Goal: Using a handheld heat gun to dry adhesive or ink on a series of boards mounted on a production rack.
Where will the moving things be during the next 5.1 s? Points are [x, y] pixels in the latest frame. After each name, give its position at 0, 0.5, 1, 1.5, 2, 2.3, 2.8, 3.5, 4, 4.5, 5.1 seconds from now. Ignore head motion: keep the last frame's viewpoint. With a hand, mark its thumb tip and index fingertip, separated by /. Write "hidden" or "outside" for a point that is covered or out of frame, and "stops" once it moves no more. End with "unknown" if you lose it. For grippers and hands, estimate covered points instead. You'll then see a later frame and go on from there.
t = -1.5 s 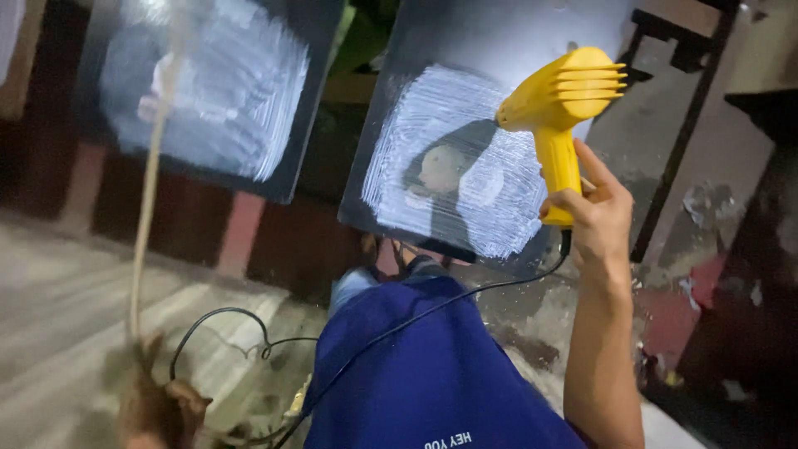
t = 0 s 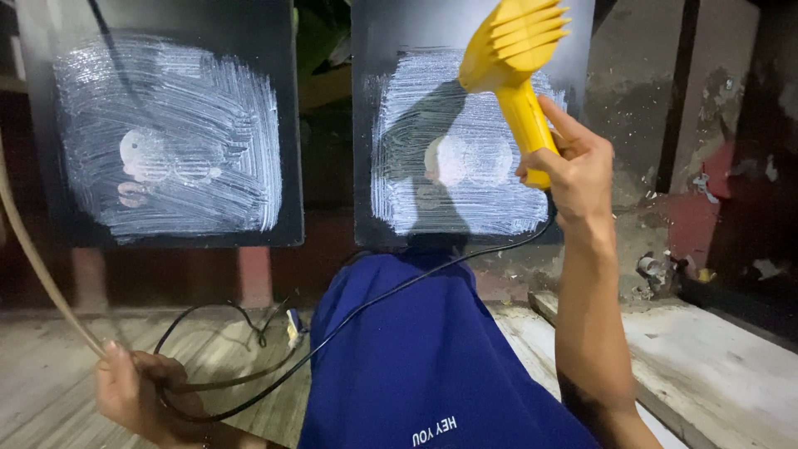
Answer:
yellow heat gun: [511, 72] [455, 70] [443, 68] [448, 63] [477, 52] [477, 51] [485, 39] [456, 66] [421, 66] [415, 63] [443, 71]
beige extension cord: [45, 277] [53, 282] [42, 279] [32, 267] [31, 246] [48, 249] [86, 253] [92, 266] [90, 266] [86, 263] [90, 215]
left hand: [111, 345]/[137, 368] [118, 351]/[153, 384] [117, 338]/[146, 377] [106, 346]/[145, 374] [108, 331]/[144, 350] [113, 326]/[146, 340] [148, 318]/[176, 329] [147, 323]/[173, 335] [146, 327]/[172, 339] [147, 329]/[172, 342] [157, 308]/[176, 325]
right hand: [527, 162]/[537, 95] [487, 151]/[489, 87] [476, 147]/[481, 83] [484, 146]/[489, 85] [495, 141]/[504, 82] [496, 139]/[505, 83] [502, 122]/[508, 68] [482, 152]/[488, 89] [455, 150]/[457, 89] [451, 148]/[450, 84] [477, 148]/[479, 91]

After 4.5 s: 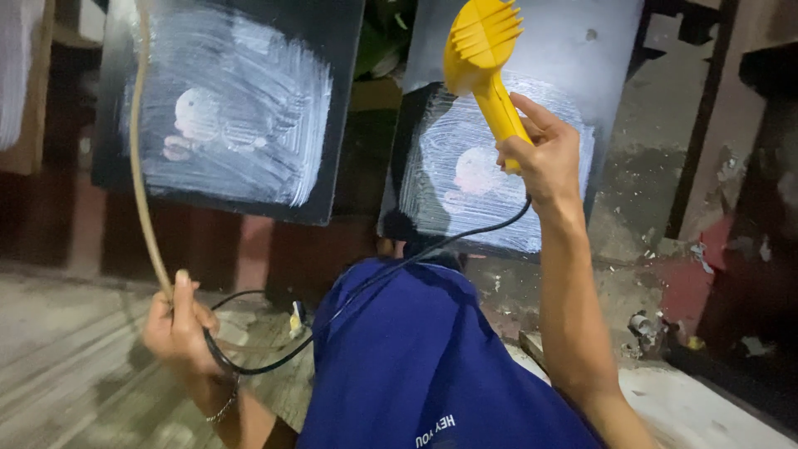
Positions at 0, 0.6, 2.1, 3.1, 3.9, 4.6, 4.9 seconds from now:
yellow heat gun: [484, 70] [506, 82] [498, 72] [591, 89] [506, 62] [547, 72] [583, 98]
beige extension cord: [141, 200] [160, 154] [206, 180] [220, 163] [194, 191] [207, 179] [211, 173]
left hand: [180, 276]/[200, 293] [197, 255]/[209, 276] [237, 260]/[246, 286] [249, 240]/[252, 269] [233, 270]/[241, 297] [242, 259]/[249, 287] [247, 252]/[252, 279]
right hand: [504, 150]/[509, 96] [527, 154]/[533, 106] [514, 142]/[521, 92] [594, 153]/[610, 111] [528, 125]/[534, 75] [558, 134]/[578, 87] [597, 163]/[610, 120]

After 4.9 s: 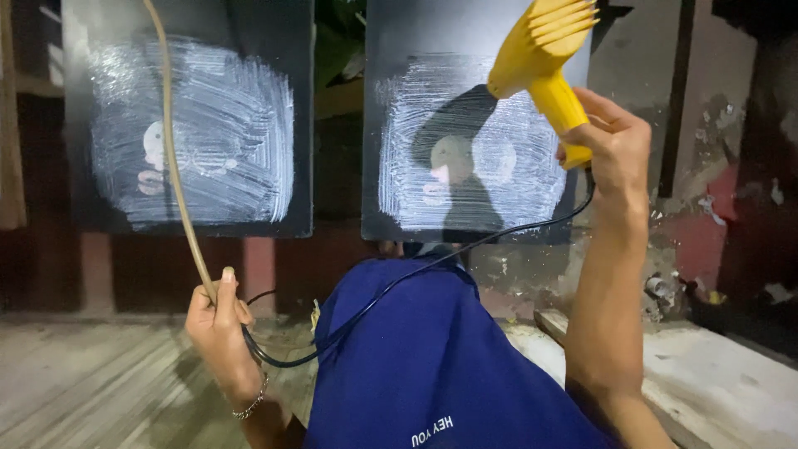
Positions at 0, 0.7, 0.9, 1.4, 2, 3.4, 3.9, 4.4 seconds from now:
yellow heat gun: [542, 69] [557, 73] [555, 73] [560, 74] [566, 79] [576, 108] [606, 102] [589, 103]
beige extension cord: [180, 200] [187, 183] [187, 184] [186, 183] [193, 181] [220, 176] [259, 168] [289, 178]
left hand: [228, 272]/[237, 298] [230, 265]/[236, 290] [231, 265]/[236, 294] [230, 264]/[232, 299] [236, 261]/[239, 295] [256, 249]/[259, 276] [294, 245]/[295, 276] [324, 252]/[325, 279]
right hand: [566, 133]/[575, 87] [569, 133]/[582, 89] [567, 130]/[577, 88] [572, 131]/[584, 88] [577, 136]/[590, 94] [593, 171]/[603, 126] [615, 163]/[626, 121] [613, 169]/[611, 120]

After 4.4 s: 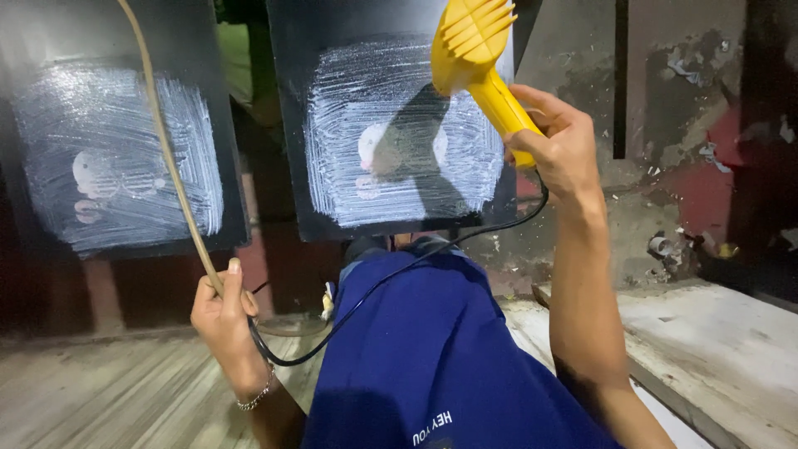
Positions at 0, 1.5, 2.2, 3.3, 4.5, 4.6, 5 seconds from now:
yellow heat gun: [476, 70] [525, 55] [522, 66] [534, 76] [348, 83] [318, 83] [288, 89]
beige extension cord: [180, 193] [194, 206] [182, 206] [186, 206] [107, 254] [86, 258] [28, 248]
left hand: [233, 262]/[238, 288] [245, 268]/[248, 293] [236, 270]/[243, 295] [240, 271]/[246, 298] [166, 309]/[180, 331] [146, 312]/[162, 330] [87, 304]/[106, 319]
right hand: [509, 139]/[508, 85] [548, 131]/[555, 81] [549, 127]/[556, 82] [560, 140]/[571, 87] [394, 140]/[388, 91] [370, 140]/[363, 91] [336, 143]/[335, 93]

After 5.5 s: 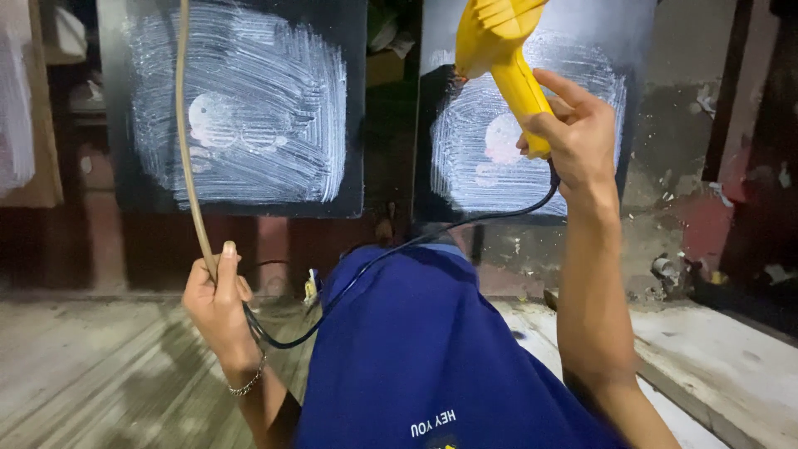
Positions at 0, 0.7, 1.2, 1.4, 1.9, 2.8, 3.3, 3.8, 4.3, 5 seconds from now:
yellow heat gun: [501, 55] [526, 58] [509, 80] [500, 68] [501, 87] [502, 93] [567, 95] [534, 113] [553, 127] [558, 111]
beige extension cord: [190, 181] [190, 171] [203, 175] [205, 173] [204, 169] [223, 166] [220, 168] [236, 149] [248, 148] [249, 159]
left hand: [226, 246]/[239, 267] [230, 243]/[241, 266] [239, 244]/[250, 266] [240, 241]/[251, 265] [239, 240]/[251, 259] [253, 236]/[262, 255] [252, 239]/[261, 260] [265, 224]/[269, 240] [274, 224]/[279, 243] [280, 229]/[282, 254]
right hand: [526, 121]/[536, 72] [543, 125]/[553, 76] [541, 144]/[544, 95] [528, 132]/[533, 83] [537, 150]/[541, 102] [526, 152]/[532, 108] [582, 158]/[596, 115] [554, 183]/[571, 138] [571, 196]/[586, 155] [570, 171]/[583, 128]

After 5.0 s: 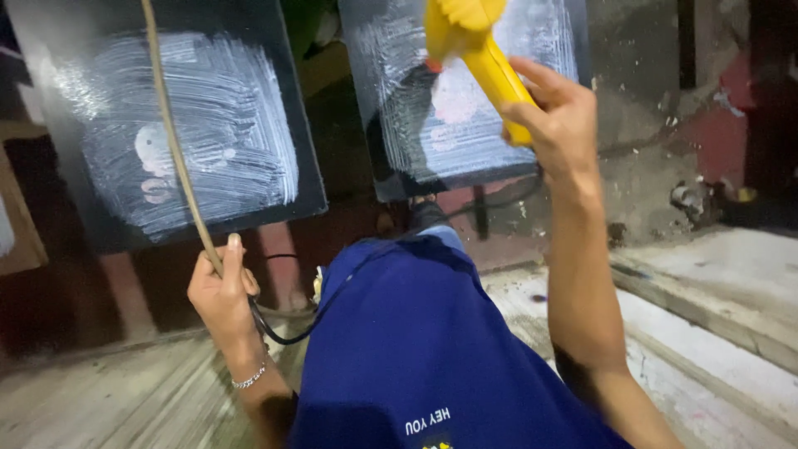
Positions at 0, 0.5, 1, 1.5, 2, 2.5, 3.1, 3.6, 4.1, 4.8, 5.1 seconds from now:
yellow heat gun: [474, 45] [520, 42] [551, 55] [582, 39] [609, 33] [616, 36] [614, 2] outside [658, 1] [652, 29] [644, 21]
beige extension cord: [183, 175] [182, 174] [201, 159] [256, 161] [312, 165] [346, 168] [368, 165] [366, 168] [371, 160] [365, 164] [361, 170]
left hand: [234, 237]/[244, 261] [237, 239]/[246, 261] [257, 227]/[260, 252] [311, 226]/[315, 241] [366, 222]/[375, 251] [399, 218]/[410, 257] [418, 215]/[423, 256] [418, 217]/[424, 258] [422, 211]/[425, 252] [416, 213]/[424, 252] [412, 219]/[420, 256]
right hand: [501, 104]/[509, 56] [541, 102]/[553, 56] [577, 116]/[586, 73] [609, 105]/[620, 61] [646, 96]/[650, 50] [664, 91]/[662, 45] [660, 49]/[647, 2] [660, 42]/[642, 1] [698, 54]/[687, 12] [689, 82]/[692, 39] [683, 76]/[686, 30]

